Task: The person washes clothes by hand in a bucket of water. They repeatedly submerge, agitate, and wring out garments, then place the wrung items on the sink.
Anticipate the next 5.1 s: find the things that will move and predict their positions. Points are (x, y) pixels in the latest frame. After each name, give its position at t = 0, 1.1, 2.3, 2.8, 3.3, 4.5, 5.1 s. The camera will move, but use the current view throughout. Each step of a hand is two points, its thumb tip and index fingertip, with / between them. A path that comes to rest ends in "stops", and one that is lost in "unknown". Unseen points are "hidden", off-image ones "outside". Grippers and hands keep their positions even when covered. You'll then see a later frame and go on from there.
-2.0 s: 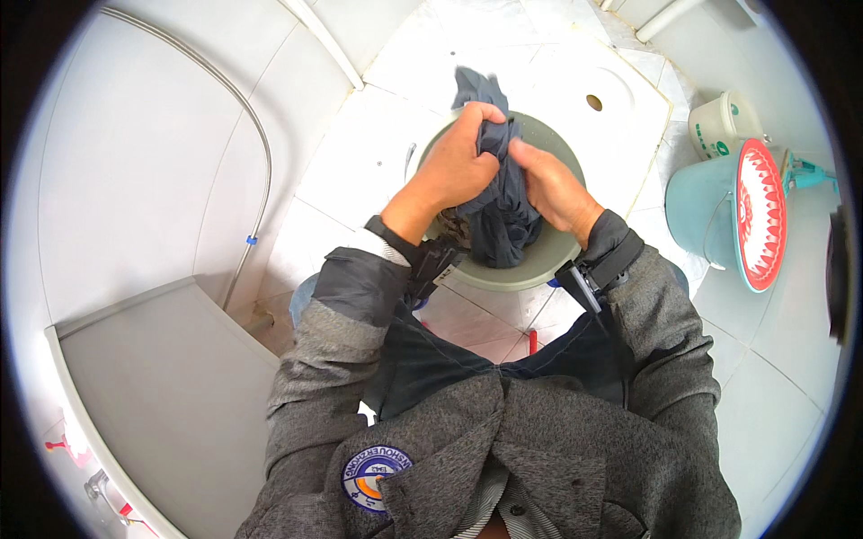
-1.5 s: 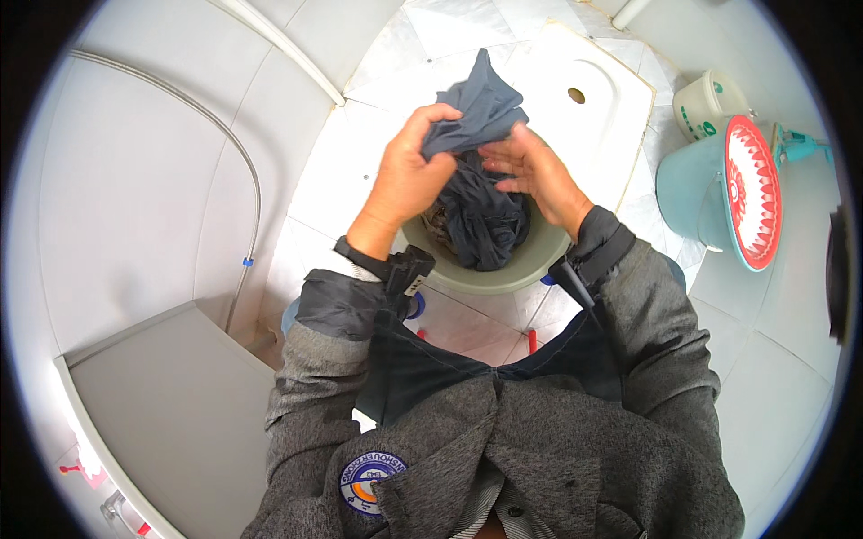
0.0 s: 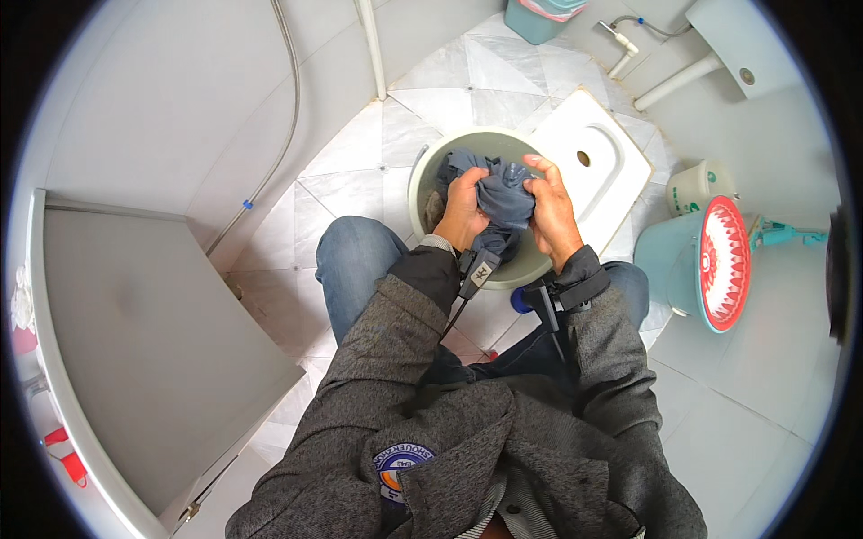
dark blue-gray garment: (499, 199) (466, 196) (488, 208) (499, 222) (513, 211) (461, 187) (473, 204)
left hand: (481, 164)/(496, 166) (478, 176)/(497, 195) (486, 177)/(499, 192) (508, 169)/(494, 162) (524, 222)/(523, 202) (477, 163)/(502, 175) (476, 170)/(493, 181)
right hand: (530, 181)/(518, 166) (490, 167)/(499, 174) (502, 174)/(509, 189) (515, 173)/(510, 181) (537, 197)/(530, 183) (475, 191)/(487, 177) (488, 187)/(501, 188)

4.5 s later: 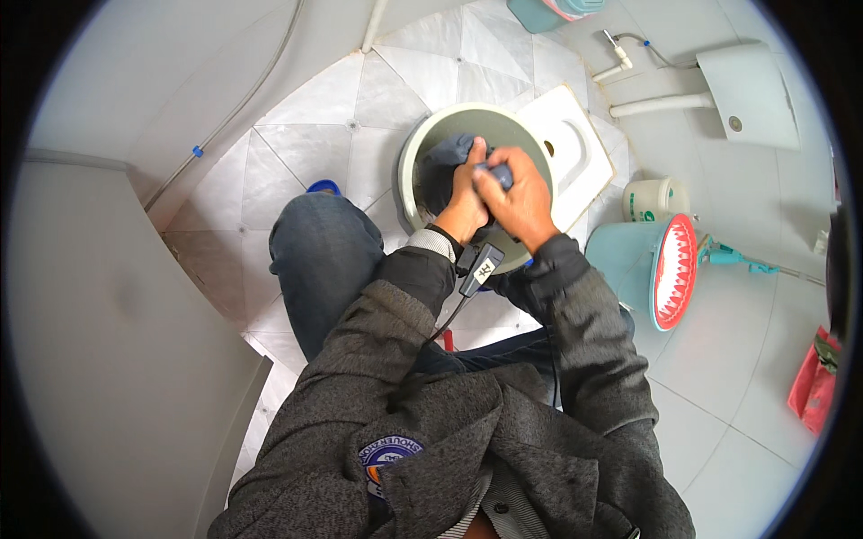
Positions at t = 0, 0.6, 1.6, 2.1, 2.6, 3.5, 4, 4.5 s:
dark blue-gray garment: (461, 164) (469, 184) (502, 183) (525, 143) (509, 174) (494, 178) (473, 183) (470, 184)
left hand: (480, 142)/(499, 158) (476, 149)/(487, 163) (516, 135)/(530, 147) (571, 170)/(580, 155) (469, 150)/(482, 182) (480, 152)/(498, 158) (484, 145)/(506, 158) (489, 143)/(508, 169)
right hand: (485, 174)/(497, 162) (495, 172)/(504, 174) (512, 205)/(523, 156) (557, 215)/(570, 132) (563, 190)/(556, 162) (509, 195)/(525, 152) (503, 182)/(510, 171) (493, 203)/(498, 195)

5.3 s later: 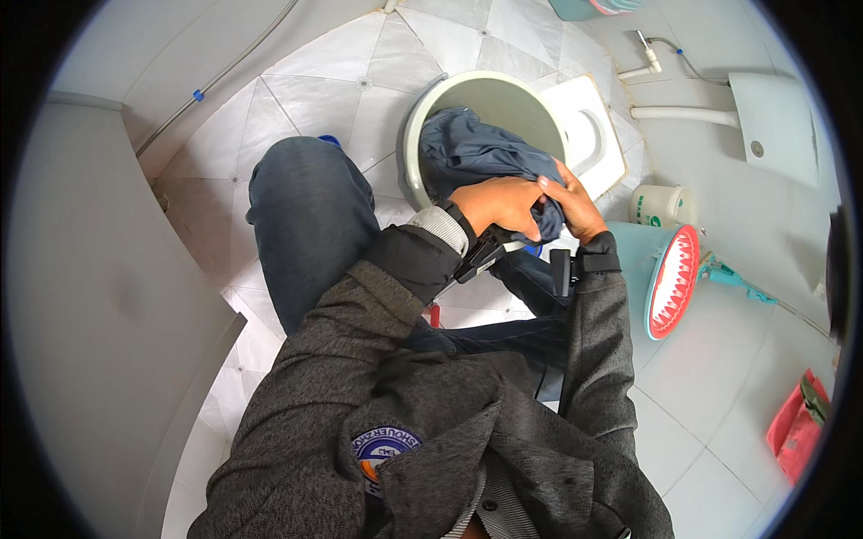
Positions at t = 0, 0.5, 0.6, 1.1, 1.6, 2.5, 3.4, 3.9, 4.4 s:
dark blue-gray garment: (485, 159) (519, 184) (523, 187) (534, 104) (529, 107) (525, 140) (454, 157) (444, 157) (491, 157)
left hand: (535, 236)/(540, 204) (514, 193)/(527, 136) (518, 178)/(521, 151) (521, 58)/(519, 41) (543, 37)/(549, 36) (478, 159)/(480, 111) (425, 203)/(423, 196) (442, 182)/(438, 173) (482, 153)/(486, 110)
right hand: (536, 181)/(533, 157) (551, 199)/(545, 177) (557, 186)/(553, 162) (583, 163)/(644, 83) (517, 152)/(534, 111) (588, 146)/(581, 110) (457, 173)/(466, 160) (451, 170)/(453, 165) (525, 160)/(513, 142)

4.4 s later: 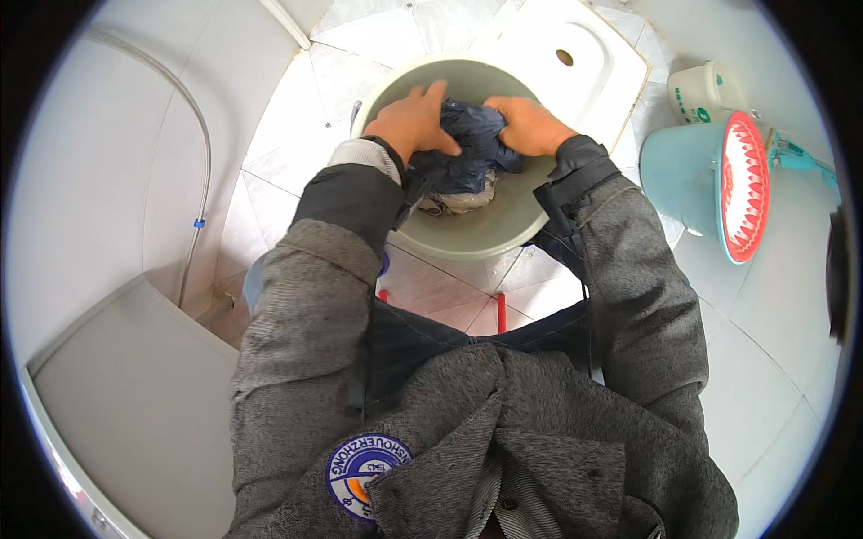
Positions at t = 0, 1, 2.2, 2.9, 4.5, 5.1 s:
dark blue-gray garment: (467, 146) (482, 118) (455, 139) (449, 144) (477, 143) (448, 150)
left hand: (454, 148)/(439, 95) (444, 66)/(440, 36) (459, 194)/(449, 156) (441, 152)/(430, 126) (286, 147)/(279, 96) (295, 64)/(287, 48)
right hand: (503, 132)/(482, 117) (529, 92)/(500, 67) (452, 164)/(459, 149) (446, 150)/(449, 146) (429, 158)/(440, 143) (458, 151)/(448, 122)

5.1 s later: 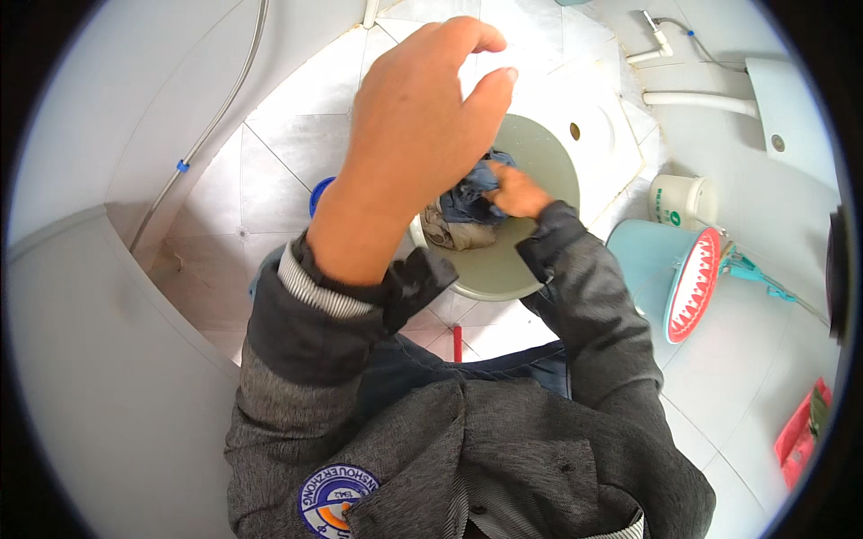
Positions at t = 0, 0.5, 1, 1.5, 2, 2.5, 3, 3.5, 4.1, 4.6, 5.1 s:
dark blue-gray garment: (475, 189) (568, 174) (499, 183) (480, 182) (463, 176) (559, 177) (473, 170) (488, 184) (472, 176) (587, 225) (582, 197)
left hand: (501, 79)/(490, 52) (496, 41)/(483, 15) (496, 107)/(492, 78) (403, 111)/(405, 78) (486, 70)/(483, 51) (478, 41)/(479, 27) (482, 56)/(475, 37) (406, 129)/(434, 89) (500, 100)/(495, 59) (589, 242)/(616, 185) (578, 166)/(592, 153)
right hand: (485, 193)/(483, 163) (658, 208)/(662, 172) (448, 175)/(463, 158) (446, 175)/(450, 172) (480, 172)/(491, 155) (669, 191)/(658, 167) (474, 196)/(476, 165) (446, 194)/(450, 180) (497, 199)/(478, 183) (627, 234)/(621, 194) (601, 192)/(617, 167)

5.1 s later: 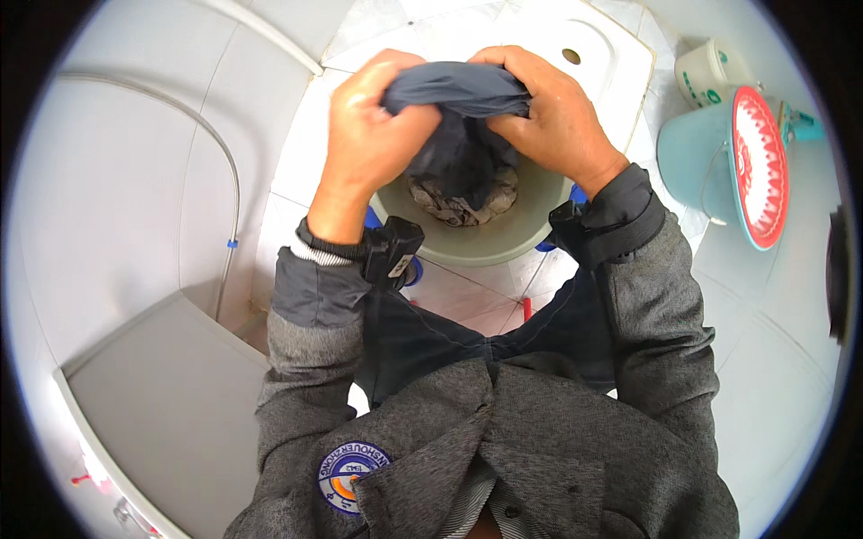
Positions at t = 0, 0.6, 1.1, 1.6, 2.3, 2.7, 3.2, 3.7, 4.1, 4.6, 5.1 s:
dark blue-gray garment: (458, 124) (494, 141) (479, 136) (476, 122) (486, 139) (507, 135) (517, 122) (502, 105) (513, 123) (513, 137) (510, 137)
left hand: (427, 101)/(427, 80) (492, 159)/(482, 134) (467, 116)/(461, 99) (441, 96)/(438, 72) (479, 119)/(471, 95) (488, 117)/(489, 81) (465, 114)/(449, 83) (405, 57)/(409, 61) (441, 130)/(440, 92) (497, 156)/(512, 94) (487, 148)/(481, 104)
right hand: (489, 104)/(481, 69) (510, 135)/(496, 103) (490, 140)/(493, 110) (509, 127)/(513, 84) (500, 174)/(494, 122) (509, 162)/(495, 134) (564, 114)/(542, 89) (594, 96)/(578, 71) (575, 100)/(560, 76) (547, 142)/(514, 108) (545, 129)/(527, 92)

